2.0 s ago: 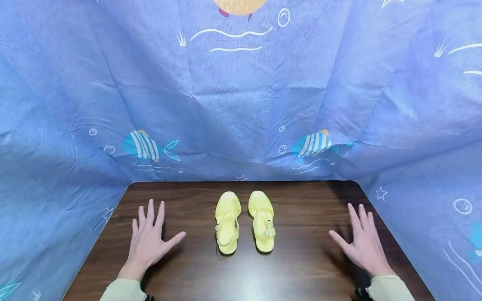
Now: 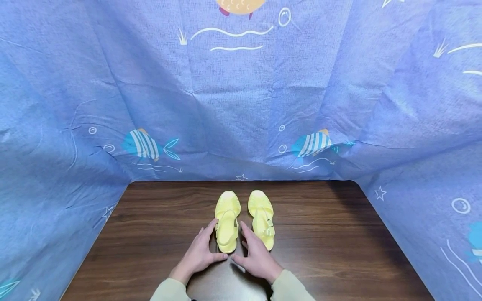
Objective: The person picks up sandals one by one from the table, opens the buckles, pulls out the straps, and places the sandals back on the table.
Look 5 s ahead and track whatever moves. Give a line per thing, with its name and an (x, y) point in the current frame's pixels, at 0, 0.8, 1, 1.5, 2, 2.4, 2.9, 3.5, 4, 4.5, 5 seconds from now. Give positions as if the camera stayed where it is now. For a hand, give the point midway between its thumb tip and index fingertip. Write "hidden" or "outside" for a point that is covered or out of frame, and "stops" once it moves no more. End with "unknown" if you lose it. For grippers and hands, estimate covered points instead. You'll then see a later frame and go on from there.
yellow sandal: (227, 221) (228, 223) (228, 224) (228, 232) (228, 238) (228, 243) stops
left hand: (222, 239) (221, 241) (222, 244) (221, 253) (221, 262) (222, 266) (215, 258) stops
right hand: (236, 241) (231, 242) (232, 245) (231, 254) (231, 262) (231, 267) (241, 254) (217, 247) (219, 257) stops

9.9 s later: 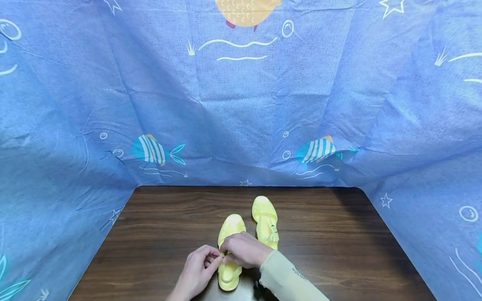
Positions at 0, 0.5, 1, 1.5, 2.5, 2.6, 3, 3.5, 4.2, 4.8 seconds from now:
right hand: (222, 263) (224, 260) (225, 260) (222, 257) (224, 255) (222, 257) (223, 256) (221, 256) (221, 257) (224, 252)

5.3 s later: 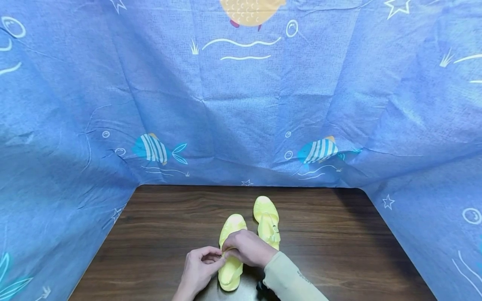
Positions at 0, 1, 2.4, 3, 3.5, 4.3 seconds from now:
yellow sandal: (232, 251) (232, 251) (232, 251) (232, 250) (231, 242) (228, 224)
left hand: (224, 260) (221, 257) (223, 276) (223, 275) (224, 265) (220, 244)
right hand: (223, 257) (224, 261) (238, 265) (232, 273) (235, 262) (232, 241)

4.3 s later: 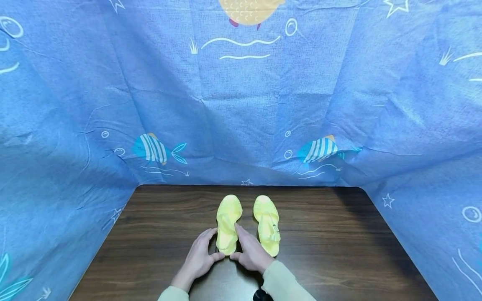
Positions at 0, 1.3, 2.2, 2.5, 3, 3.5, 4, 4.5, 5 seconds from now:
yellow sandal: (267, 225) (267, 225) (267, 225) (267, 225) (267, 228) (268, 238) (267, 245) stops
left hand: (220, 244) (246, 269) (262, 245) (263, 244) (265, 245) (265, 256) (264, 266) (253, 257) (278, 252)
right hand: (232, 241) (261, 273) (276, 245) (274, 245) (272, 248) (273, 261) (270, 270) (279, 267) (279, 264)

